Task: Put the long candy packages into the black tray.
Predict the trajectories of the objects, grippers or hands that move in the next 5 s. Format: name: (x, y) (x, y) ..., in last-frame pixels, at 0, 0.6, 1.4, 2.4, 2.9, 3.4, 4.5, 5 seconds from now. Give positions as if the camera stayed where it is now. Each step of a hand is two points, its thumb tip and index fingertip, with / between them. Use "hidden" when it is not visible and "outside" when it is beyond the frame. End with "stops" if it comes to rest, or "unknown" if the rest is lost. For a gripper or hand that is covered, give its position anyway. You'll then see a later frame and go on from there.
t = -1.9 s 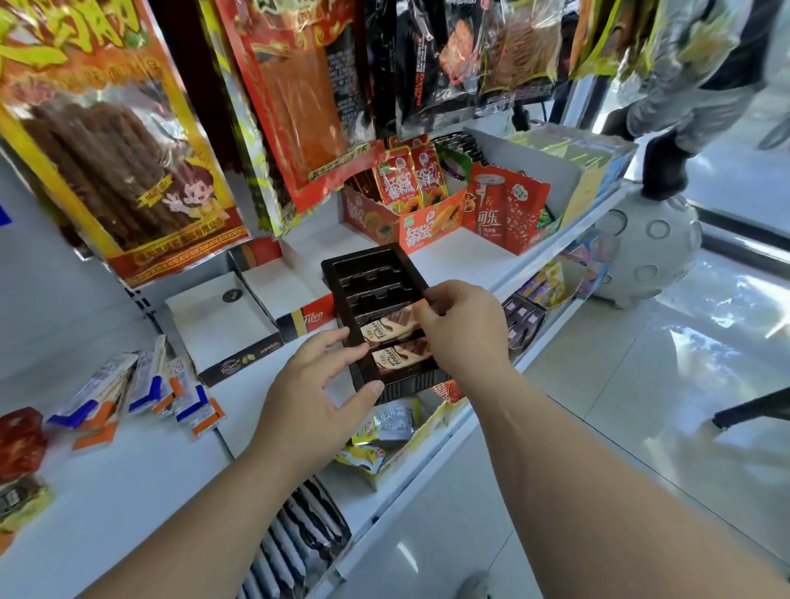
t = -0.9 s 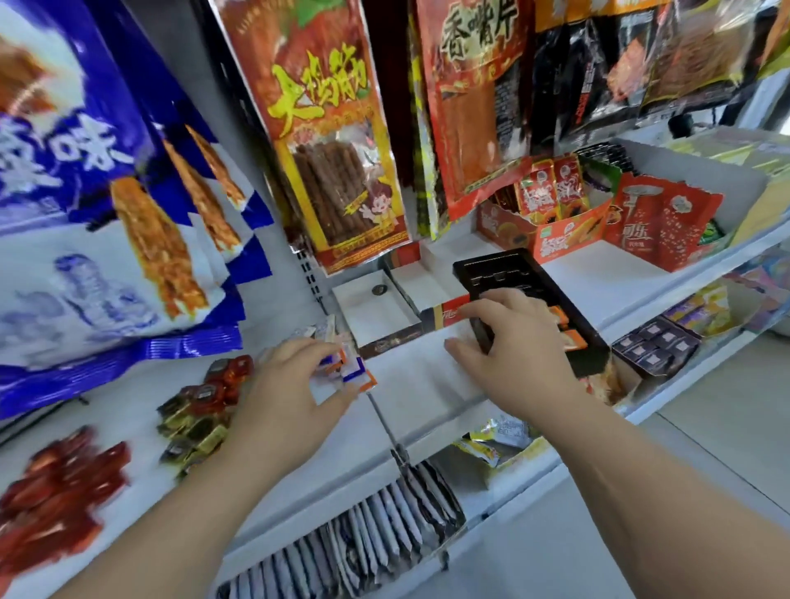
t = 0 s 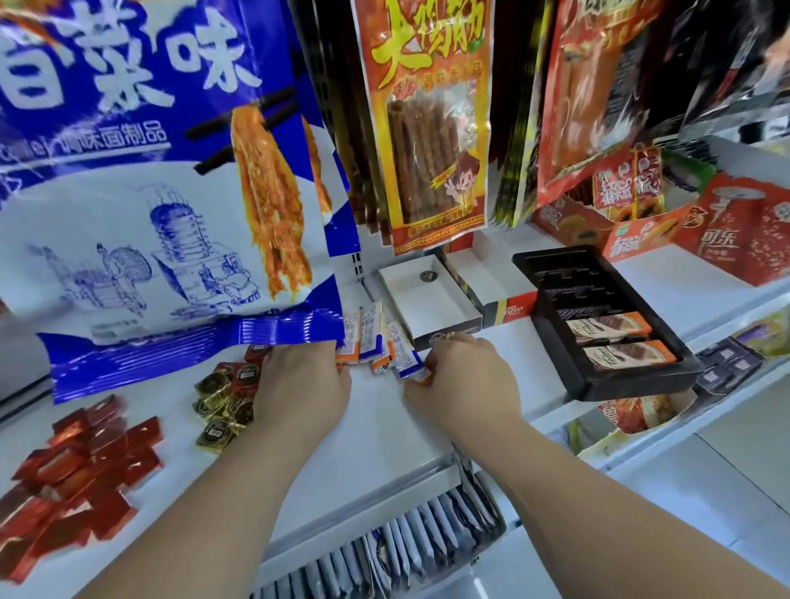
long orange-tipped candy package: (422, 374) (478, 348) (450, 372) (458, 403) (457, 391) (474, 386) (474, 390) (492, 423)
long orange-tipped candy package: hidden (351, 349) (386, 385) (424, 385) (411, 359) hidden hidden hidden
left hand: (348, 362)/(335, 332) (364, 357)/(353, 319) (375, 357)/(375, 330) (416, 356)/(401, 343) (404, 348)/(405, 334) (380, 381)/(377, 335) (345, 362)/(349, 369) (479, 344)/(480, 371)
right hand: (416, 378)/(433, 382) (501, 356)/(490, 331) (473, 365)/(462, 339) (473, 386)/(474, 355) (467, 375)/(465, 342) (485, 372)/(485, 347) (477, 377)/(468, 354) (495, 400)/(488, 374)

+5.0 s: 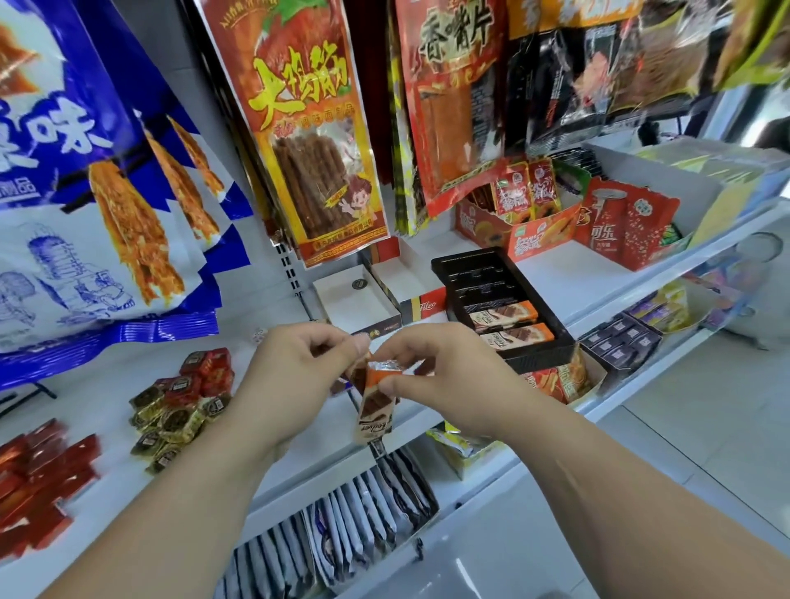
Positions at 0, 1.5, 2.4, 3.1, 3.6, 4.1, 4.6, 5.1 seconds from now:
black plastic tray: (499, 309) (499, 309) (503, 311) (499, 328) (496, 329) (493, 321) (502, 315) (502, 315)
long orange-tipped candy package: (378, 400) (452, 310) (553, 285) (513, 306) (494, 312) (498, 305) stops
left hand: (365, 335)/(367, 357) (439, 343)/(434, 301) (498, 363)/(470, 320) (490, 395)/(467, 333) (491, 391)/(469, 330) (493, 383)/(467, 318) (362, 370)/(355, 348) (298, 402)/(305, 377)
right hand: (380, 380)/(375, 360) (481, 297)/(480, 286) (572, 277)/(588, 270) (531, 287)/(546, 279) (510, 298)/(519, 301) (513, 305)/(517, 303) (411, 323)/(419, 311) (317, 415)/(297, 367)

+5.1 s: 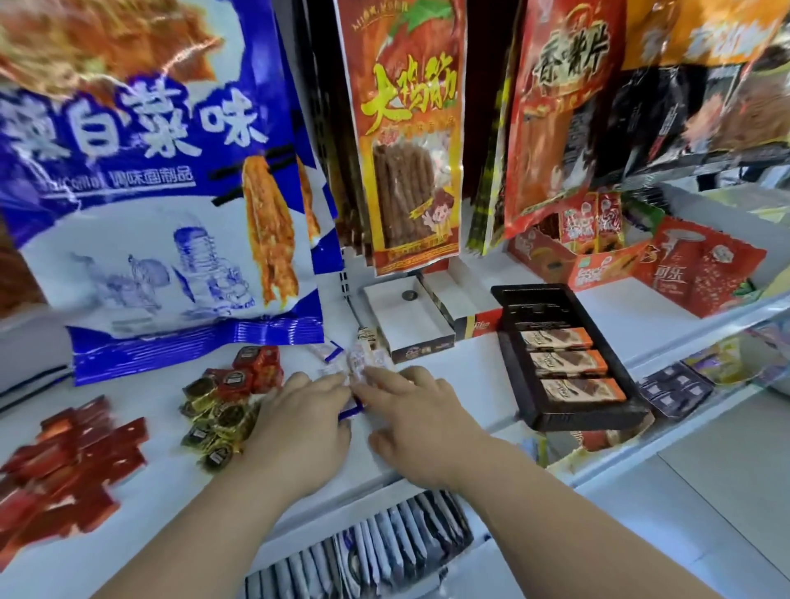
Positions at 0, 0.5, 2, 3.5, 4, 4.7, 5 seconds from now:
black plastic tray: (565, 354) (565, 354) (565, 354) (565, 354) (569, 357) (576, 389) (578, 393)
long orange-tipped candy package: (368, 341) (365, 350) (402, 399) (470, 384) (607, 344) (592, 334) (578, 341)
left hand: (352, 413)/(358, 386) (364, 384)/(372, 362) (401, 357)/(399, 343) (470, 387)/(493, 343) (539, 350)/(533, 328) (546, 407)/(538, 380) (548, 411)/(540, 382)
right hand: (371, 429)/(353, 376) (398, 428)/(399, 411) (461, 381)/(470, 391) (494, 370)/(487, 353) (647, 328)/(641, 333) (628, 318)/(629, 322) (610, 318)/(618, 319)

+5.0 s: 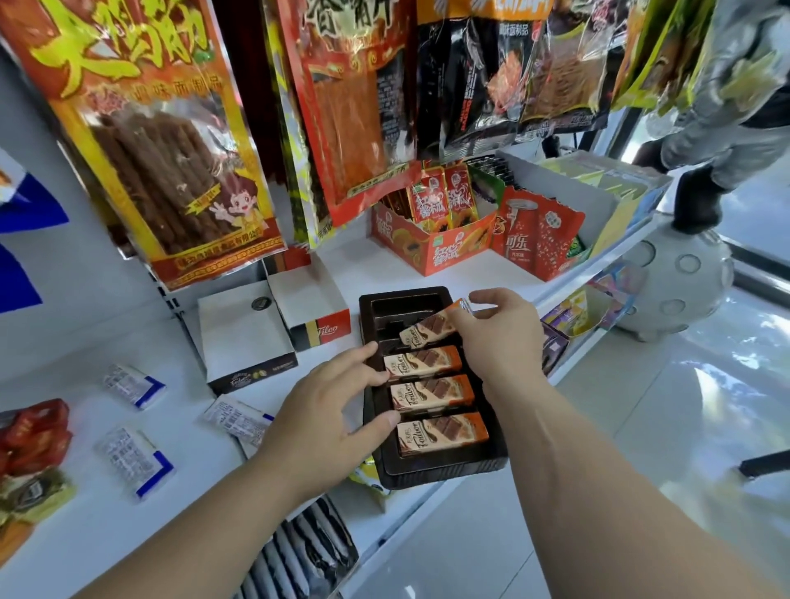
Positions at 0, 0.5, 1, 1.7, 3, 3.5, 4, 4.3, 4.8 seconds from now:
black plastic tray: (430, 385) (426, 385) (417, 344) (413, 334) stops
long orange-tipped candy package: (434, 325) (409, 338) (400, 309) stops
long blue-tipped candy package: (239, 420) (239, 420) (239, 420) (239, 420) (261, 429) (279, 400) (241, 443) (243, 446) (250, 434)
long blue-tipped candy package: (136, 459) (136, 459) (136, 459) (136, 459) hidden (194, 441) (219, 463) (231, 463) (235, 452)
long blue-tipped candy package: (133, 385) (133, 385) (133, 385) (133, 385) (146, 381) hidden hidden hidden (255, 422)
left hand: (394, 415)/(392, 380) (416, 465)/(394, 368) (395, 417)/(374, 353) (149, 484)/(153, 420) (181, 430)/(152, 376) (187, 455)/(199, 405) (227, 471)/(228, 400) (226, 461)/(233, 422) (224, 465)/(235, 426)
right hand: (457, 298)/(467, 297) (441, 324)/(442, 316) (453, 322)/(447, 321) (262, 430)/(272, 392) (282, 446)/(276, 423) (302, 421)/(296, 398) (266, 459)/(258, 433) (268, 462)/(257, 435) (275, 442)/(270, 411)

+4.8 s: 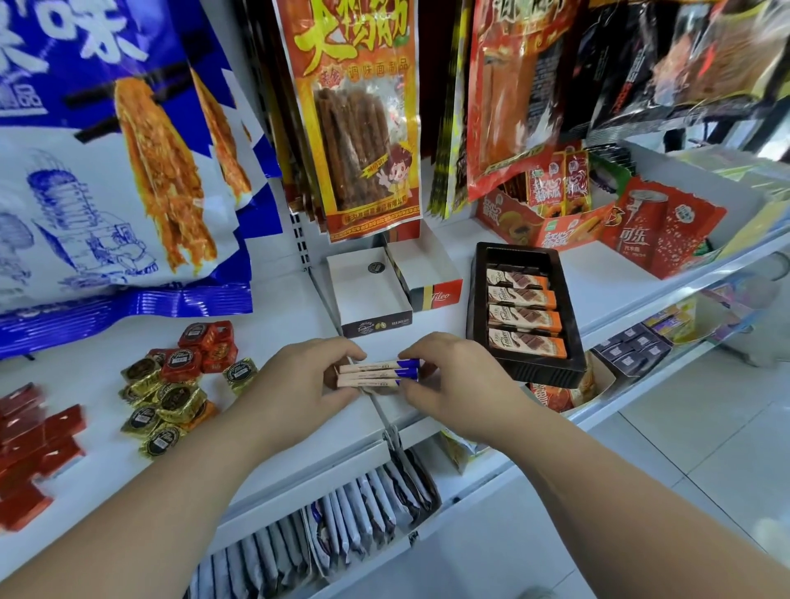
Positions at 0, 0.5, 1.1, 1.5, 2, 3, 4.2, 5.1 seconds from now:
black plastic tray: (525, 312) (525, 312) (528, 314) (524, 331) (520, 339) (517, 338) stops
long blue-tipped candy package: (378, 372) (423, 331) (622, 283) (608, 289) (602, 267) (555, 262) (536, 264) (553, 256)
left hand: (357, 393)/(368, 363) (387, 358)/(401, 331) (519, 310)/(499, 278) (500, 344)/(489, 301) (491, 356)/(485, 315) (484, 359)/(484, 315) (487, 360)/(484, 316) (497, 367)/(484, 313)
right hand: (402, 381)/(395, 356) (441, 336)/(440, 320) (612, 296)/(614, 303) (595, 299)/(590, 306) (601, 272)/(593, 284) (560, 252)/(578, 264) (530, 258)/(543, 262) (545, 267)/(537, 268)

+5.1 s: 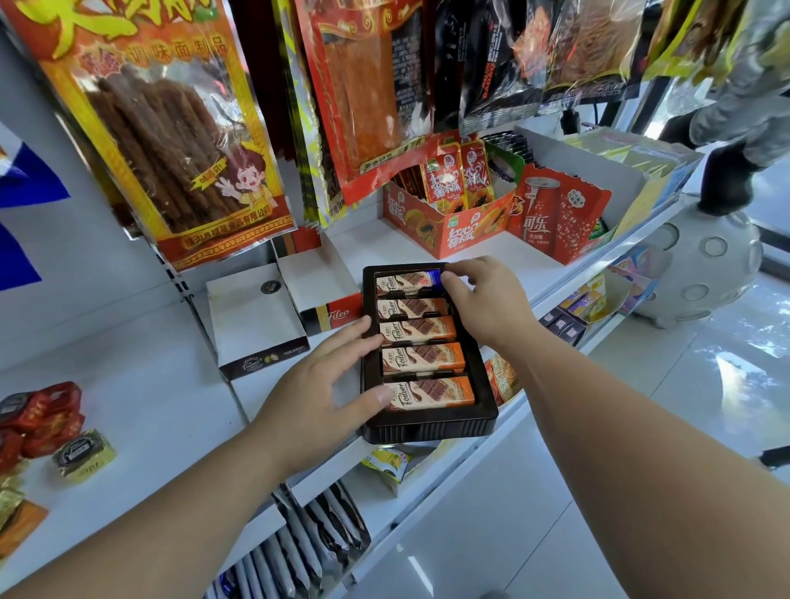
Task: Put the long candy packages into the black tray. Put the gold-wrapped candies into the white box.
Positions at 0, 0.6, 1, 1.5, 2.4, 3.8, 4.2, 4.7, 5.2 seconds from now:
black plastic tray: (423, 351) (409, 327) (409, 300) (396, 262) stops
white box with black front: (255, 320) (255, 320) (255, 320) (255, 320) (237, 333) (57, 397) stops
white box with red front: (320, 284) (320, 284) (320, 284) (320, 284) (310, 286) (140, 426) (96, 445) stops
gold-wrapped candy: hidden outside outside outside outside outside outside (37, 525) (52, 587)
left hand: (394, 394)/(383, 329) (411, 411)/(366, 316) (425, 361)/(380, 308) (410, 302)/(379, 278) (236, 383)/(245, 379) outside outside outside outside/(0, 582)
right hand: (447, 268)/(442, 268) (434, 349)/(445, 310) (456, 344)/(475, 309) (439, 311)/(448, 279) (322, 352)/(312, 294) (175, 481)/(210, 457) outside (12, 562)/outside outside/(18, 585)

